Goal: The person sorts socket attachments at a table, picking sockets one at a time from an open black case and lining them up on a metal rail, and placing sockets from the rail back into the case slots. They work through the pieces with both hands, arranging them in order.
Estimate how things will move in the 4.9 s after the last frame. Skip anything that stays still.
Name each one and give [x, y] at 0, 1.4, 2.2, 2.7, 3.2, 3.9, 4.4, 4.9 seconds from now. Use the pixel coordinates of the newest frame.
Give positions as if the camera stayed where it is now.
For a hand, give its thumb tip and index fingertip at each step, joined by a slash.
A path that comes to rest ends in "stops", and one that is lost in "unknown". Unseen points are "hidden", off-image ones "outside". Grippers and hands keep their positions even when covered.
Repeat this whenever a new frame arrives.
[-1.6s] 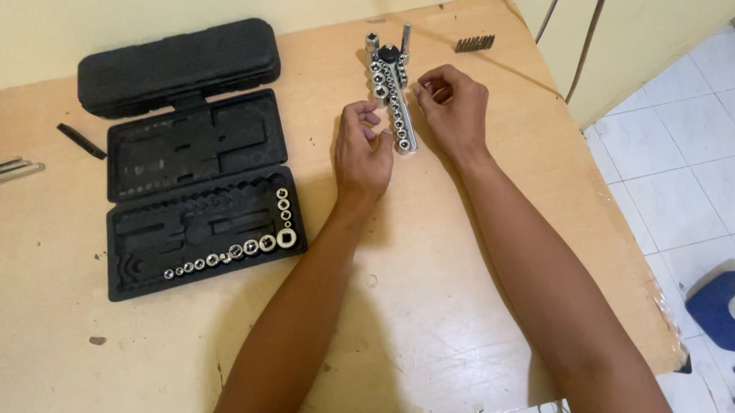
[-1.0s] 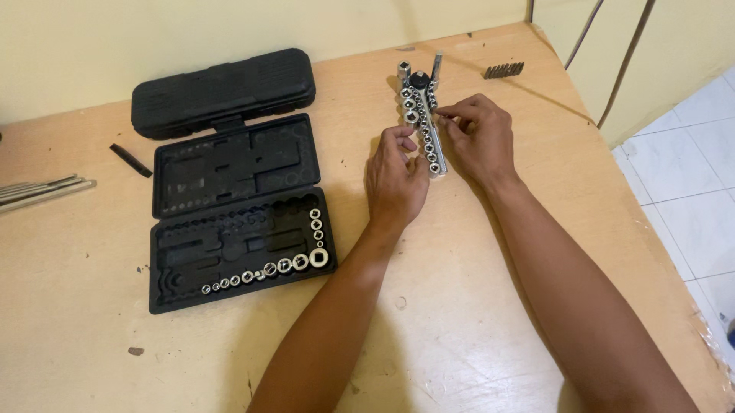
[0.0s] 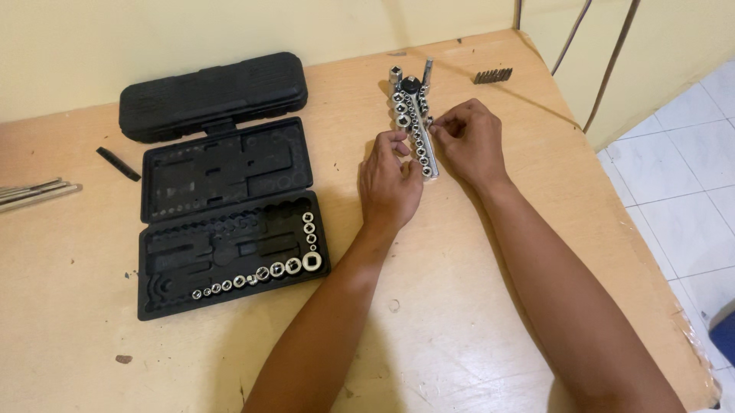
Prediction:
small chrome socket: [196, 295] [196, 295] [196, 295] [196, 295] [196, 295] [184, 292] [176, 289] [158, 272]
left hand: [414, 163]/[402, 136] [413, 166]/[402, 138] [414, 170]/[404, 143] [275, 237]/[264, 205] [196, 296]/[177, 257] [196, 299]/[158, 260] [198, 300]/[158, 260] [187, 305]/[149, 270]
right hand: [433, 128]/[439, 125] [432, 130]/[431, 124] [434, 130]/[433, 123] [367, 162]/[362, 159] [204, 279]/[200, 258] [199, 269]/[210, 264] [188, 264]/[202, 256] [194, 246]/[197, 244]

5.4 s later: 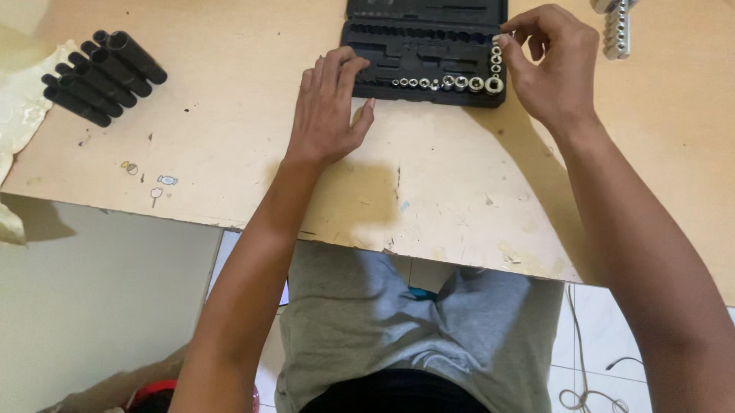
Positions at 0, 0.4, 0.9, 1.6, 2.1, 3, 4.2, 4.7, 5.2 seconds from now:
small chrome socket: [501, 38] [609, 28] [668, 21] [665, 11] [664, 12] [654, 13] [650, 13] [649, 15] [654, 9]
left hand: [370, 104]/[362, 64] [496, 122]/[519, 81] [592, 84]/[586, 49] [598, 56]/[599, 51] [603, 56]/[603, 52] [602, 60]/[602, 54] [600, 60]/[602, 53] [599, 63]/[599, 54] [590, 107]/[603, 75]
right hand: [508, 39]/[508, 39] [621, 33]/[619, 29] [665, 18]/[670, 10] [649, 22]/[664, 7] [654, 24]/[668, 12] [646, 24]/[652, 19] [644, 26]/[649, 19] [644, 26]/[649, 20] [669, 12]/[668, 4]

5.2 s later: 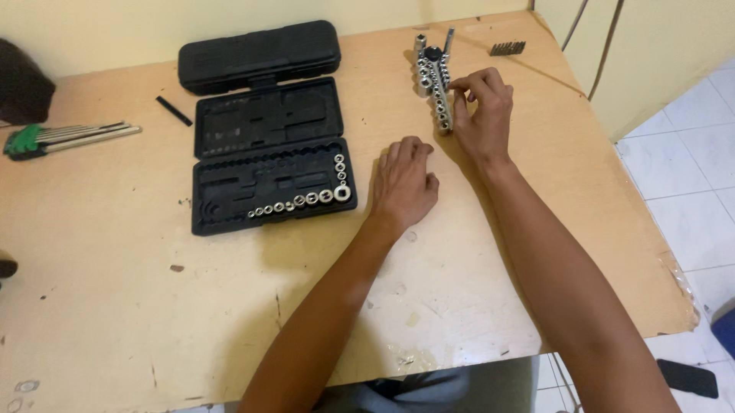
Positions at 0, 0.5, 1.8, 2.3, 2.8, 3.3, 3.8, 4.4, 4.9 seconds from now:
small chrome socket: [250, 213] [250, 213] [244, 207] [247, 196] [274, 163] [389, 123] [454, 90] stops
left hand: [430, 176]/[429, 149] [264, 213]/[262, 189] [252, 231]/[213, 188] [252, 233]/[212, 190] [253, 223]/[222, 184] [371, 191]/[364, 150] [428, 147]/[414, 115] [427, 122]/[415, 104] [432, 124]/[420, 101]
right hand: [457, 93]/[452, 89] [299, 196]/[294, 180] [248, 203]/[248, 205] [247, 186]/[252, 187] [283, 161]/[267, 157] [397, 122]/[390, 119] [459, 89]/[455, 80] [456, 94]/[455, 88] [456, 100]/[456, 87]

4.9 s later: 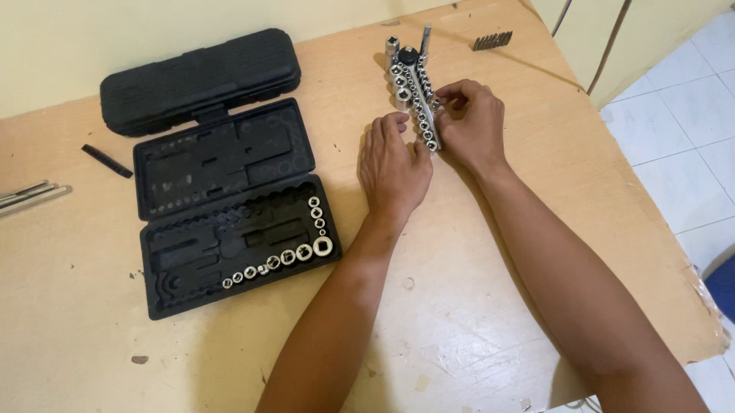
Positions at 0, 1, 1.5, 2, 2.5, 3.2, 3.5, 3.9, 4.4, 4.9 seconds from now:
small chrome socket: [227, 283] [227, 283] [227, 283] [227, 283] [227, 283] [227, 283] [227, 283] [227, 283] [227, 283] [217, 257]
left hand: [418, 145]/[403, 120] [419, 149]/[404, 121] [418, 150]/[404, 123] [419, 150]/[404, 123] [418, 151]/[406, 124] [409, 164]/[397, 134] [398, 217]/[394, 193] [214, 276]/[210, 262] [205, 305]/[176, 263] [212, 299]/[179, 259]
right hand: [443, 113]/[441, 98] [437, 111]/[440, 108] [437, 112]/[440, 108] [437, 111]/[439, 109] [440, 112]/[438, 110] [448, 110]/[439, 97] [420, 124]/[407, 111] [281, 226]/[269, 212] [236, 258]/[229, 239] [233, 242]/[236, 236]

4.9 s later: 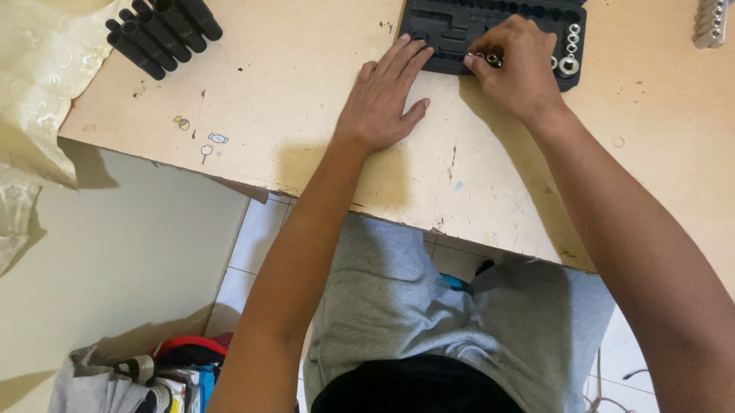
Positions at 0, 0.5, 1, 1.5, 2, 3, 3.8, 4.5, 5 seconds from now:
small chrome socket: [471, 56] [475, 51] [538, 12] outside outside outside outside outside outside
left hand: [425, 103]/[425, 48] [426, 106]/[429, 49] [433, 99]/[445, 45] [594, 86]/[642, 25] [712, 75]/outside [710, 56]/[724, 12] stops
right hand: [469, 60]/[472, 56] [481, 43]/[482, 36] [545, 4]/[543, 2] outside outside outside outside outside outside

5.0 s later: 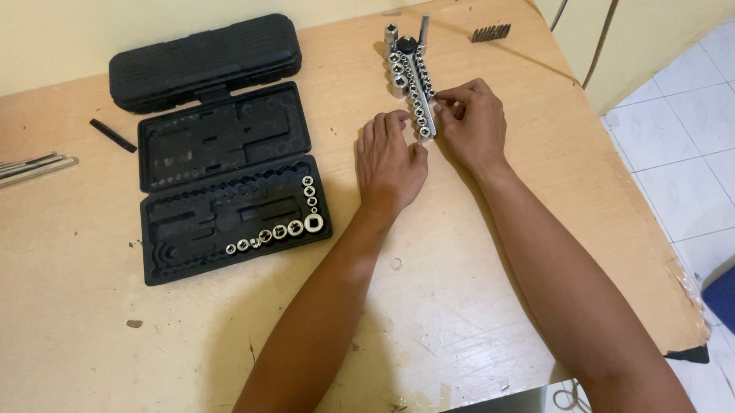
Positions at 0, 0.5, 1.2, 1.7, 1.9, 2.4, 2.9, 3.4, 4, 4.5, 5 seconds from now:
small chrome socket: [231, 249] [231, 249] [231, 249] [231, 249] [231, 249] [231, 249] [231, 249] [227, 241] [223, 230] [334, 178] [456, 117]
left hand: [416, 148]/[404, 117] [417, 148]/[404, 116] [416, 148]/[404, 117] [409, 153]/[399, 123] [409, 164]/[399, 134] [228, 239]/[219, 216] [211, 266]/[166, 227] [219, 268]/[166, 227] [206, 266]/[141, 230] [283, 238]/[247, 196] [419, 173]/[402, 133]
right hand: [438, 108]/[439, 99] [439, 109]/[440, 103] [438, 109]/[439, 101] [446, 105]/[445, 94] [448, 104]/[444, 88] [297, 191]/[292, 183] [238, 233]/[243, 221] [240, 226]/[243, 221] [230, 218]/[229, 216] [343, 171]/[343, 170] [462, 107]/[464, 104]

